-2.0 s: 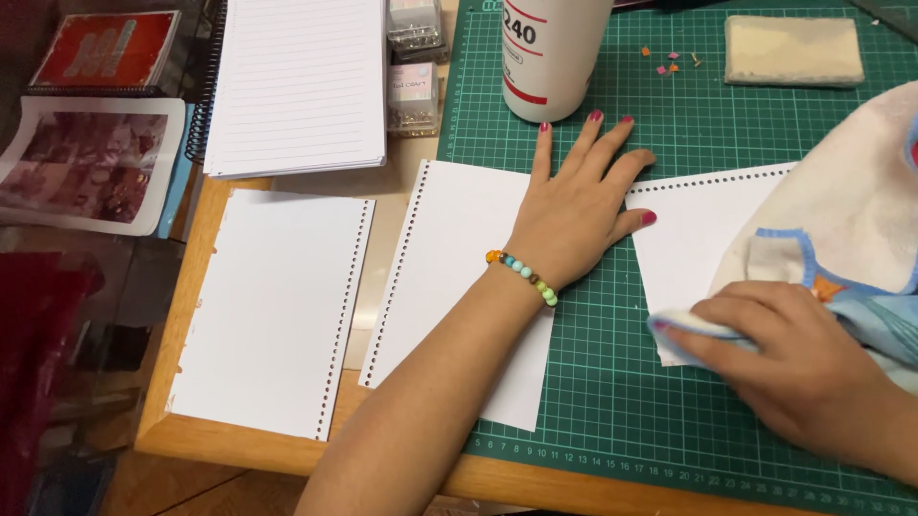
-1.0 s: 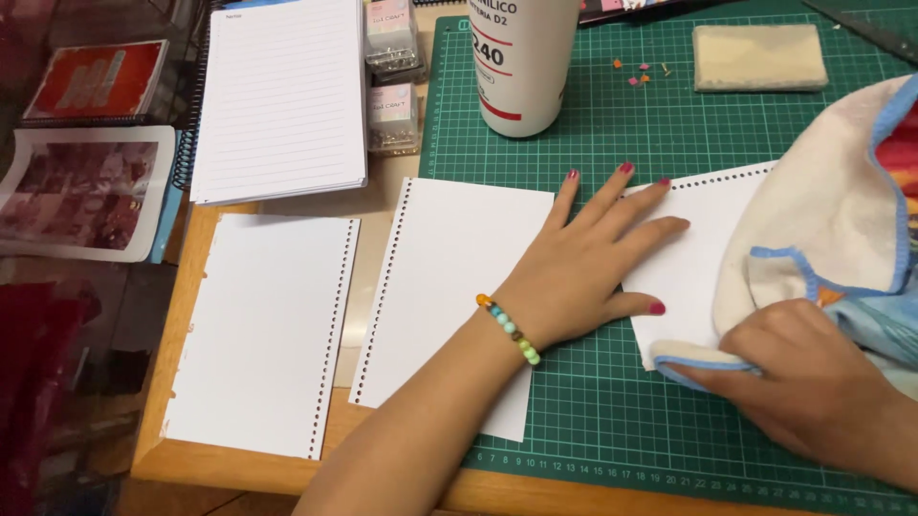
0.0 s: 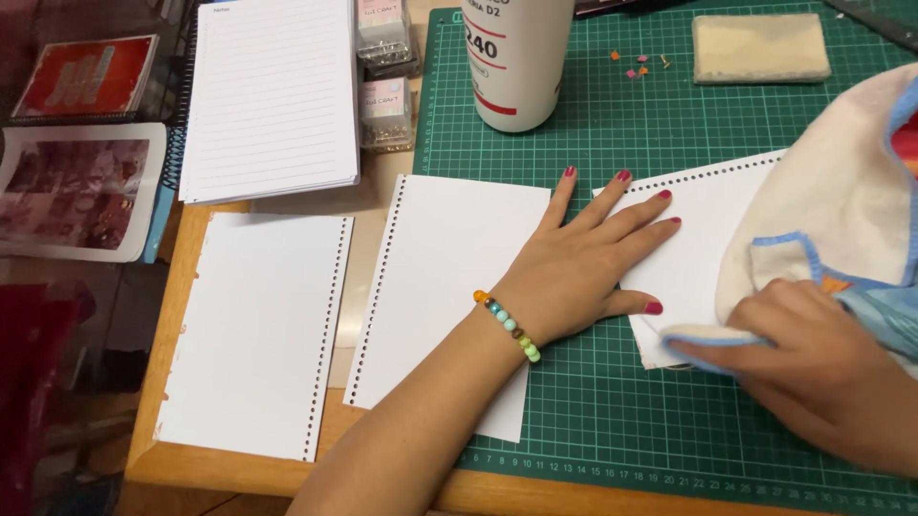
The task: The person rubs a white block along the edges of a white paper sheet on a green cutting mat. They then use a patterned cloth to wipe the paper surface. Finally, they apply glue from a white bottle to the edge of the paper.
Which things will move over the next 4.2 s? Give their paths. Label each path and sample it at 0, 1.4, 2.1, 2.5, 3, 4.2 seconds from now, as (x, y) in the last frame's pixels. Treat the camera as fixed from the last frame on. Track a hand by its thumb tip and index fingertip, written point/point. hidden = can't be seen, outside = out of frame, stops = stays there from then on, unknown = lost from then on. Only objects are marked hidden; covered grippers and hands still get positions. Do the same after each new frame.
patterned cloth with blue trim: (832, 236) (828, 241) (822, 250) (816, 230) (825, 216) outside
white hole-punched paper sheet: (700, 251) (700, 251) (700, 251) (700, 251) (700, 251) (738, 258)
left hand: (656, 308)/(673, 220) (656, 302)/(673, 217) (656, 302)/(674, 217) (656, 303)/(674, 218) (655, 303)/(673, 218) (642, 366)/(661, 323)
right hand: (739, 367)/(670, 338) (729, 371)/(670, 342) (717, 393)/(667, 375) (714, 354)/(655, 341) (708, 335)/(651, 325) (776, 250)/(789, 219)

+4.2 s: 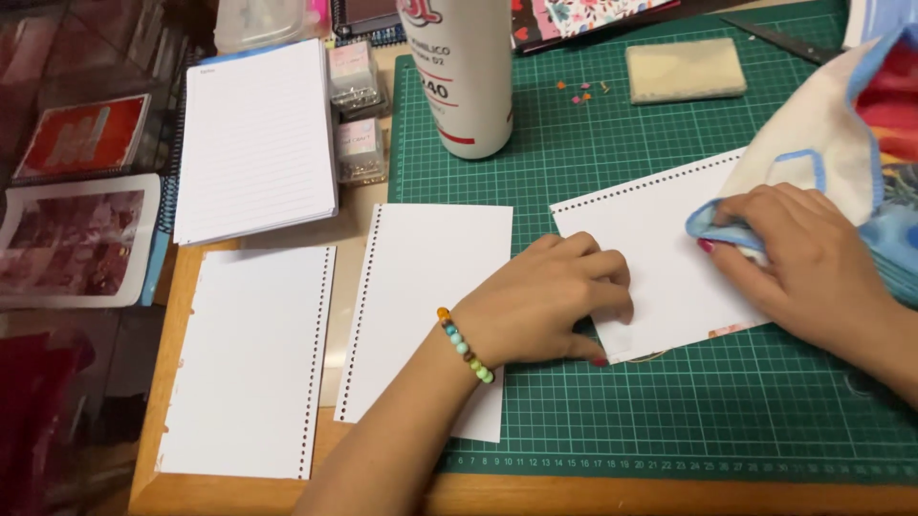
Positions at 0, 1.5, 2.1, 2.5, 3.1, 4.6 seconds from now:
patterned cloth with blue trim: (839, 151) (816, 154) (825, 123) (907, 298) stops
white glue bottle with red nozzle: (463, 64) (463, 64) (463, 64) (463, 64) outside (867, 356)
white hole-punched paper sheet: (677, 258) (664, 260) (663, 258) (670, 269) (668, 295) (665, 273)
left hand: (605, 364)/(618, 323) (613, 321)/(606, 325) (611, 323)/(611, 321) (613, 326)/(614, 326) (618, 329)/(611, 321) (622, 313)/(613, 305)
right hand: (714, 249)/(721, 221) (702, 257)/(705, 233) (686, 267)/(713, 213) (588, 142)/(612, 111) (463, 98)/(414, 94) (829, 165)/(802, 131)

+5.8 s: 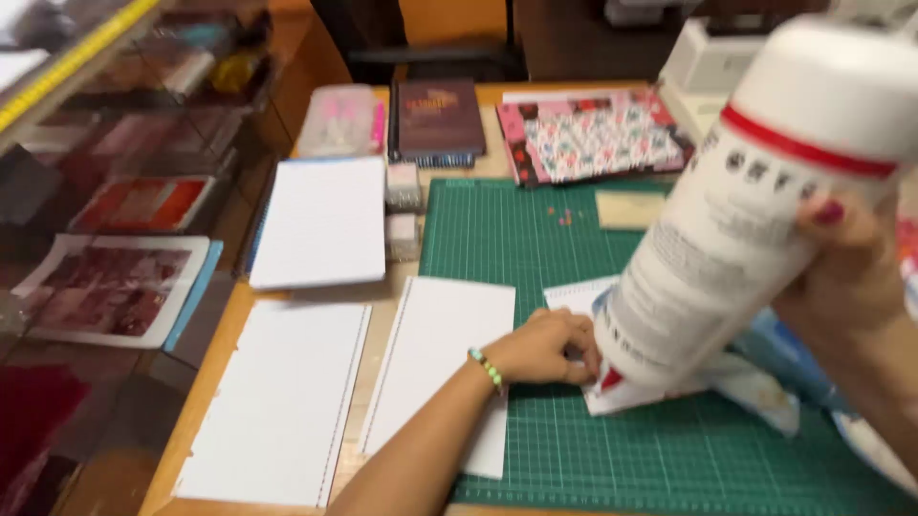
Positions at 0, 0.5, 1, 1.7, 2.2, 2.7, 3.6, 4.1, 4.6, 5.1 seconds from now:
white glue bottle with red nozzle: (746, 215) (847, 239) (896, 258) (830, 290) (780, 280) (753, 278) (780, 282) (778, 270) (770, 266) (764, 263)
white hole-punched paper sheet: (620, 384) (639, 389) (633, 381) (616, 348) (611, 349) (603, 355) (616, 348) stops
right hand: (880, 190)/(869, 139) outside/(898, 134) outside (906, 290)/(912, 206) (842, 272)/(849, 204) (779, 279)/(811, 202) (784, 316)/(857, 253) (755, 302)/(810, 252) (770, 310)/(809, 236) (812, 325)/(824, 223)

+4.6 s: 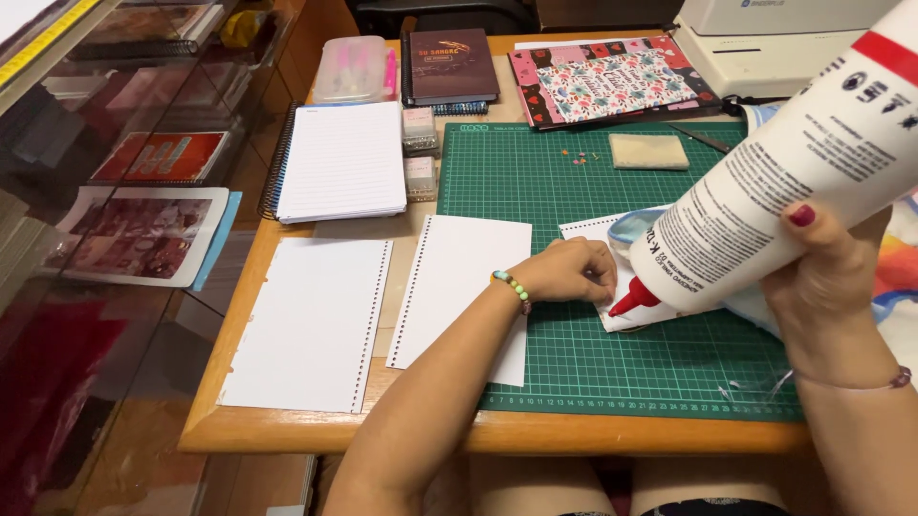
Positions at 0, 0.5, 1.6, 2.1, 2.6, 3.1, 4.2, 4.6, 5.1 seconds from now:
white glue bottle with red nozzle: (789, 169) (783, 165) (807, 169) outside (877, 152) (886, 146) (827, 128) (811, 141) (772, 152)
white hole-punched paper sheet: (625, 275) (626, 276) (634, 282) (657, 326) (633, 303) (643, 296) (646, 294) (646, 300) (644, 306)
left hand: (606, 300)/(604, 300) (608, 300)/(603, 302) (606, 303)/(604, 302) (608, 324)/(612, 320) (605, 303)/(609, 300) stops
right hand: (787, 207)/(829, 139) (828, 212)/(844, 125) (867, 159)/(861, 114) (873, 218)/outside (847, 205)/(912, 125) (847, 171)/(899, 102) (834, 151)/(831, 94) (828, 169)/(800, 107) (779, 172)/(785, 115)

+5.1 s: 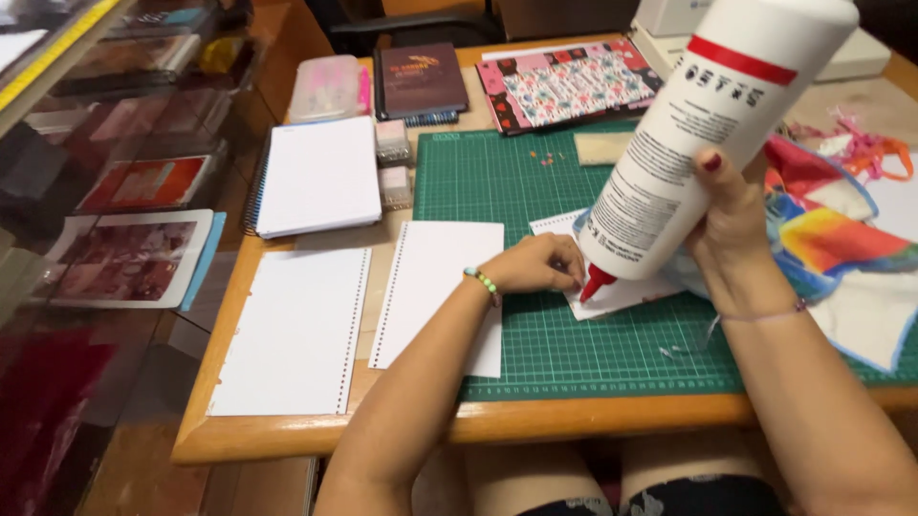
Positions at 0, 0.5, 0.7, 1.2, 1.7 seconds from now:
white glue bottle with red nozzle: (699, 136) (701, 131) (699, 135) (693, 150) (686, 155)
right hand: (702, 153)/(710, 102) (706, 150)/(709, 100) (702, 153)/(710, 97) (686, 168)/(693, 112) (677, 181)/(687, 119)

